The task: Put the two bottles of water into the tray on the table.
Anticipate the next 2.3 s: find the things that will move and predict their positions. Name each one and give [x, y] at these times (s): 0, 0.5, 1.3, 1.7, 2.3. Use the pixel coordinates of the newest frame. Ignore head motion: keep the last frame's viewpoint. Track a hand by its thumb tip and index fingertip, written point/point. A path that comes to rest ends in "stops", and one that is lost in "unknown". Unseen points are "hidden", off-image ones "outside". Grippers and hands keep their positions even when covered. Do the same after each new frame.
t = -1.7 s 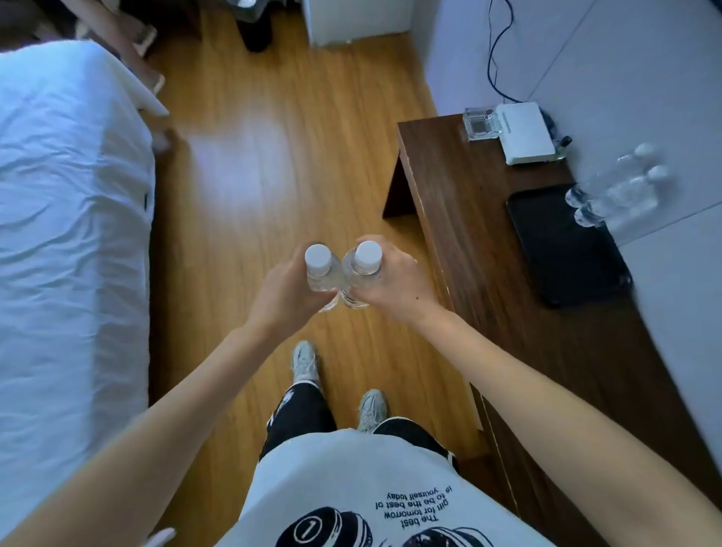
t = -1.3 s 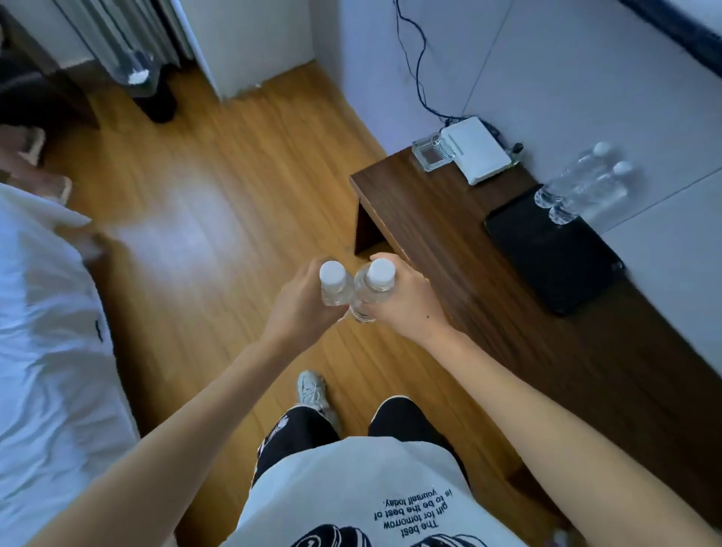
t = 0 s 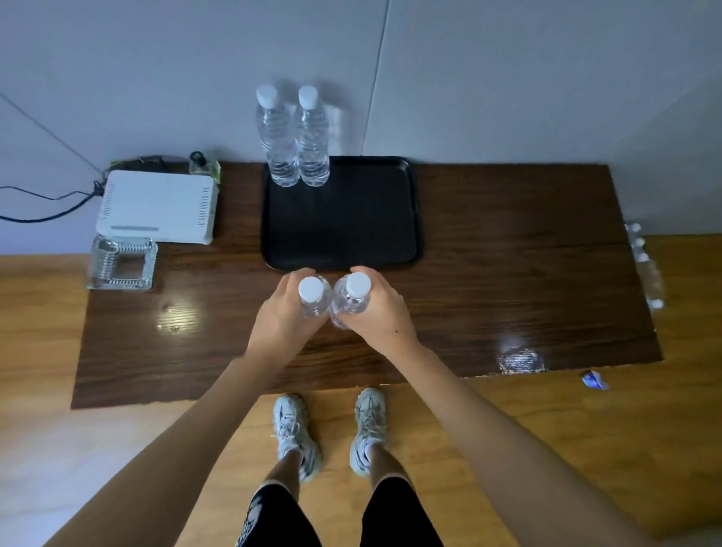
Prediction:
clear water bottle with white cap: [350, 298] [353, 306] [329, 209] [322, 207] [320, 170]
clear water bottle with white cap: [315, 297] [310, 310] [285, 205] [282, 210] [281, 170]
left hand: [339, 304]/[320, 278] [323, 331]/[300, 282] [304, 223]/[279, 185] [299, 228]/[274, 195] [296, 190]/[272, 160]
right hand: [331, 308]/[352, 268] [332, 332]/[357, 283] [309, 227]/[335, 197] [303, 225]/[328, 197] [303, 189]/[325, 160]

